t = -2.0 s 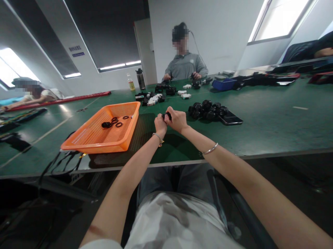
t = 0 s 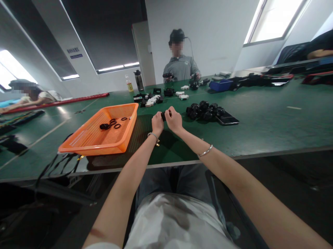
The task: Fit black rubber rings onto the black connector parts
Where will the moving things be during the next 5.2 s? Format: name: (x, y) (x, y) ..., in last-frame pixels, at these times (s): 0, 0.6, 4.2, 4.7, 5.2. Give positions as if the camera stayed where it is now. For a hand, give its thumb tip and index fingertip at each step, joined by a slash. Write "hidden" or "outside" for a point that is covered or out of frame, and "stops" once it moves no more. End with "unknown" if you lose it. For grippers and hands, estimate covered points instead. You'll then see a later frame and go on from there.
black connector part: (104, 127) (104, 127) (105, 123) (170, 118) (165, 119)
left hand: (159, 113)/(163, 118) (161, 114)/(163, 118) (116, 119)/(111, 119) (173, 121)/(171, 115) (165, 125)/(163, 116)
right hand: (167, 111)/(165, 115) (166, 112)/(165, 113) (165, 133)/(162, 126) (170, 111)/(166, 119) (169, 115)/(169, 115)

